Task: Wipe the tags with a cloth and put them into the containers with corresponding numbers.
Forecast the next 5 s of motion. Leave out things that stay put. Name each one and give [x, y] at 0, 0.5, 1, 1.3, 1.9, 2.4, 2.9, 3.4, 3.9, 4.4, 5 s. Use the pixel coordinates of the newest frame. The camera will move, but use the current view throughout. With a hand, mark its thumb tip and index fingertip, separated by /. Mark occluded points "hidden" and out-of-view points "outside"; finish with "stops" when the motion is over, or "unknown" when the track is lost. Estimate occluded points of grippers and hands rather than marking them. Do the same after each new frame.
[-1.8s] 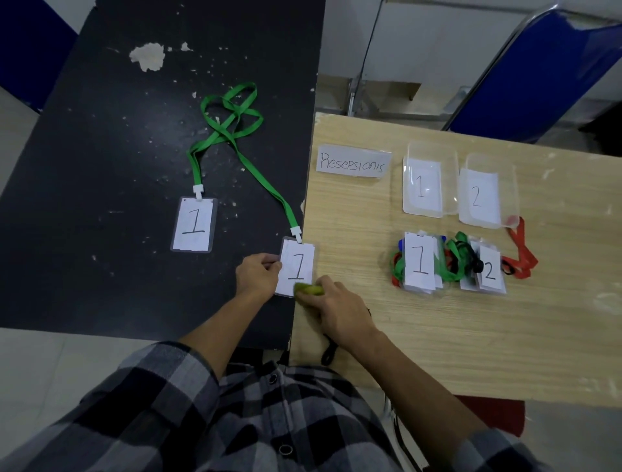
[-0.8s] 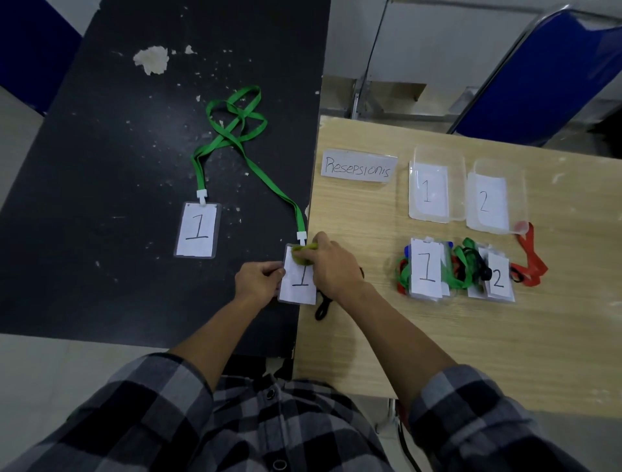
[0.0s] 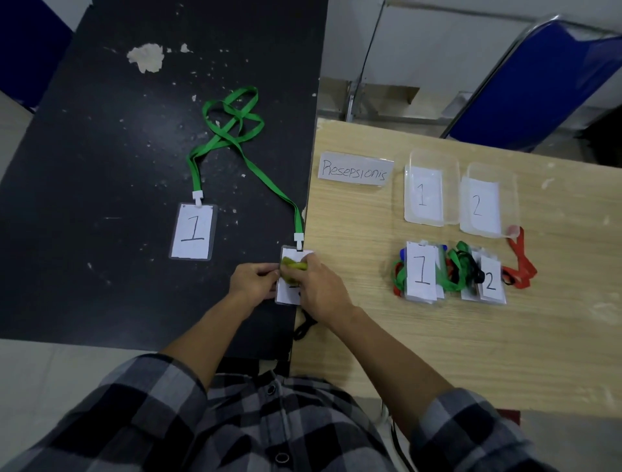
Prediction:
yellow-green cloth with black trim: [294, 268] [294, 289] [295, 294] [288, 276] [328, 262] [323, 260] [324, 243] [313, 240] [303, 263] [225, 250] [225, 250]
number 1 tag with green lanyard: [294, 275] [296, 276] [296, 273] [297, 272] [293, 273] [312, 252] [305, 260] [302, 261] [287, 254] [243, 217] [269, 165]
left hand: [276, 274]/[278, 269] [275, 276]/[278, 269] [275, 274]/[279, 269] [274, 275]/[278, 269] [272, 274]/[276, 268] [304, 273]/[314, 261] [277, 277]/[283, 274] [280, 277]/[281, 275] [262, 270]/[265, 268] [230, 233]/[235, 232] [247, 140]/[253, 137]
right hand: [299, 290]/[282, 268] [309, 304]/[288, 284] [313, 309]/[289, 287] [299, 303]/[281, 267] [335, 269]/[335, 241] [322, 268]/[321, 240] [328, 269]/[319, 238] [326, 269]/[309, 237] [315, 289]/[296, 257] [257, 214]/[264, 224] [285, 151]/[275, 137]

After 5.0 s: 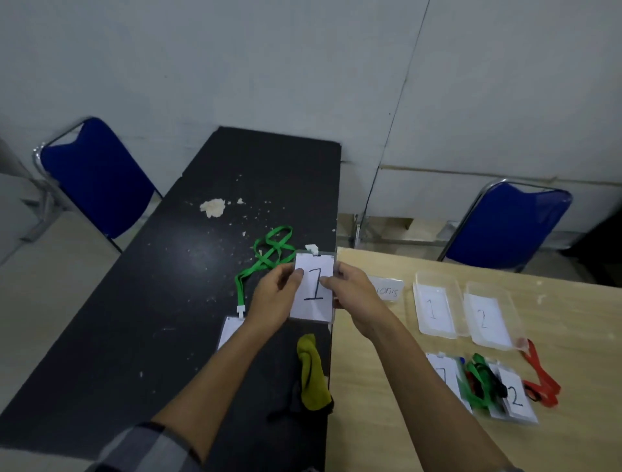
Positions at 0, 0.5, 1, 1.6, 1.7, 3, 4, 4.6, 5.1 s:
number 1 tag with green lanyard: [313, 287] [324, 181] [336, 112] [345, 44] [344, 49] [352, 122] [394, 334] [460, 384] [440, 375]
left hand: [299, 270]/[302, 268] [308, 154]/[317, 158] [321, 73]/[325, 76] outside/[327, 1] [318, 3]/[326, 6] [348, 110]/[358, 102] [391, 322]/[396, 324] [443, 384]/[442, 376] [435, 381]/[422, 359]
right hand: [324, 277]/[317, 267] [366, 161]/[355, 144] [341, 137]/[330, 129] [320, 207]/[301, 200] [320, 218]/[300, 216] [331, 230]/[317, 232] [417, 327]/[396, 311] [470, 379]/[473, 365] [446, 378]/[463, 360]

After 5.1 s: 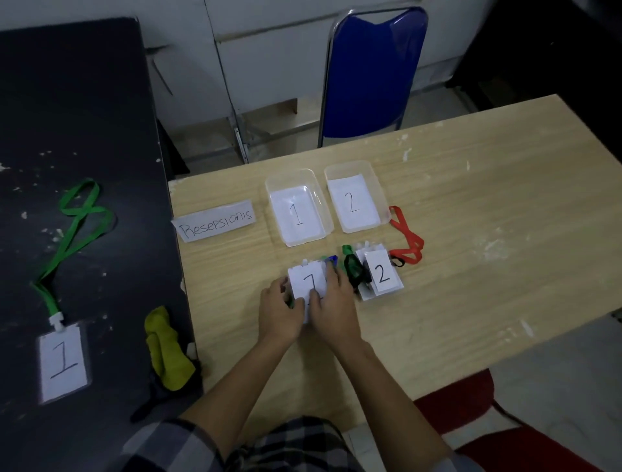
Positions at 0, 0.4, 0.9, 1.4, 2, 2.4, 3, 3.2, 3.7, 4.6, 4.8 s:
yellow-green cloth with black trim: [169, 352] [169, 352] [169, 352] [169, 352] [169, 352] [169, 352] [156, 334] [192, 334] [198, 327] [193, 341] [198, 328]
number 1 tag with green lanyard: [63, 363] [63, 363] [63, 363] [63, 363] [57, 362] [68, 364] [127, 360] [150, 354] [187, 351] stops
left hand: [302, 296]/[289, 278] [288, 301]/[277, 282] [280, 291]/[267, 282] [157, 341]/[168, 336] [29, 401]/[21, 385] [38, 376]/[48, 366] [98, 366]/[105, 358] [117, 362]/[123, 354] [169, 352]/[163, 350] stops
right hand: [313, 289]/[329, 261] [301, 291]/[316, 264] [314, 289]/[321, 273] [181, 335]/[174, 327] [58, 376]/[72, 341] [73, 355]/[78, 335] [148, 355]/[162, 316] [188, 337]/[192, 316] [203, 334]/[192, 312] [210, 363]/[182, 345] [214, 349]/[188, 333]

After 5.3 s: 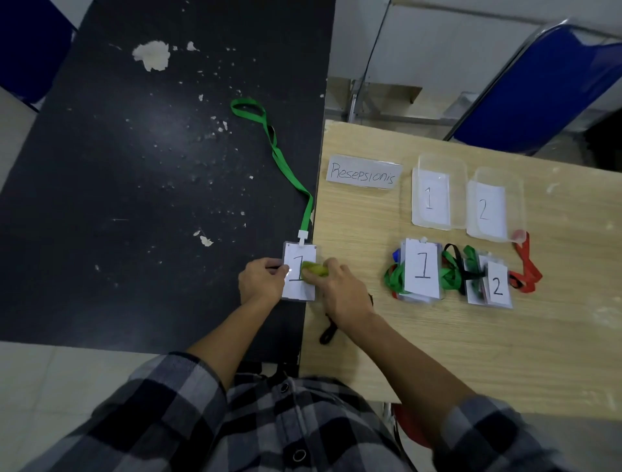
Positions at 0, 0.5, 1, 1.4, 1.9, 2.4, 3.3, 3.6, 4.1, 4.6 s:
yellow-green cloth with black trim: [314, 270] [315, 292] [310, 278] [307, 283] [305, 252] [298, 251] [297, 298] [311, 257] [329, 271] [293, 256]
number 1 tag with green lanyard: [299, 272] [299, 272] [297, 269] [298, 269] [298, 271] [295, 271] [298, 270] [298, 270] [306, 267] [281, 265]
left hand: [284, 265]/[280, 261] [283, 266]/[279, 263] [286, 264]/[281, 262] [284, 264]/[281, 261] [280, 273]/[282, 261] [279, 271]/[284, 260] [277, 277]/[284, 266] [277, 274]/[283, 263] [295, 273]/[297, 265] [264, 277]/[266, 267]
right hand: [324, 290]/[305, 267] [324, 308]/[304, 286] [321, 297]/[303, 270] [320, 302]/[298, 275] [318, 274]/[298, 246] [310, 271]/[291, 244] [309, 321]/[284, 292] [321, 281]/[303, 251] [319, 274]/[313, 252] [301, 270]/[291, 247]

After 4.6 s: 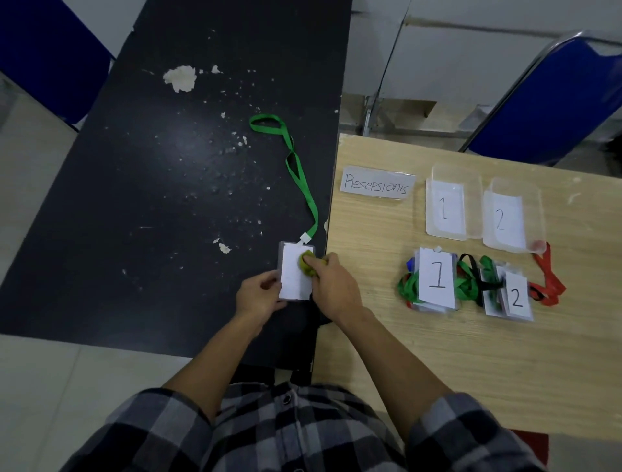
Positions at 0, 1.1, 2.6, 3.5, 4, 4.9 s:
yellow-green cloth with black trim: [307, 263] [305, 256] [304, 247] stops
number 1 tag with green lanyard: [295, 272] [261, 256] outside outside outside [354, 8]
left hand: [279, 283]/[281, 274] [245, 270]/[245, 259] outside outside outside outside
right hand: [315, 277]/[306, 255] [305, 270]/[312, 239] outside outside [329, 71]/[304, 74] [339, 80]/[325, 69]

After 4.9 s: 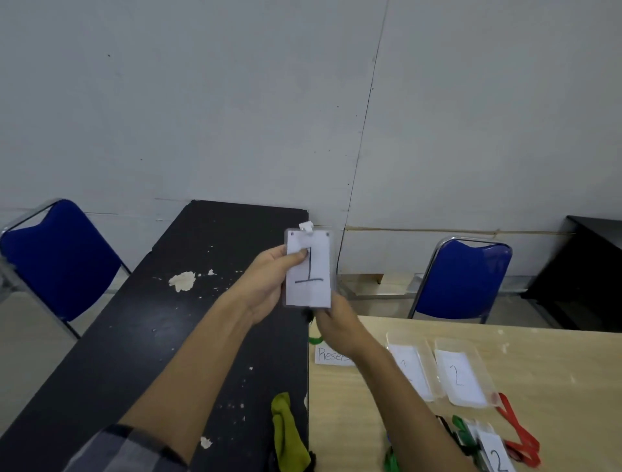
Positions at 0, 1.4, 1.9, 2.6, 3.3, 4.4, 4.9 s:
number 1 tag with green lanyard: [308, 268] outside [408, 457] [388, 452] [409, 438] [436, 317] [411, 360]
stack of number 1 tags with lanyards: [391, 459] [391, 459] [404, 450] [381, 439] [405, 425] [432, 312] [408, 358]
left hand: [306, 253]/[313, 253] [406, 462]/[411, 456] [402, 444]/[377, 423] [381, 432]/[379, 427] [403, 411]/[396, 399] [430, 304]/[424, 301] [409, 350]/[395, 349]
right hand: [304, 299]/[296, 295] [433, 468]/[435, 449] [427, 467]/[431, 455] [405, 449]/[420, 439] [421, 401]/[410, 400] [443, 301]/[444, 298] [417, 352]/[417, 356]

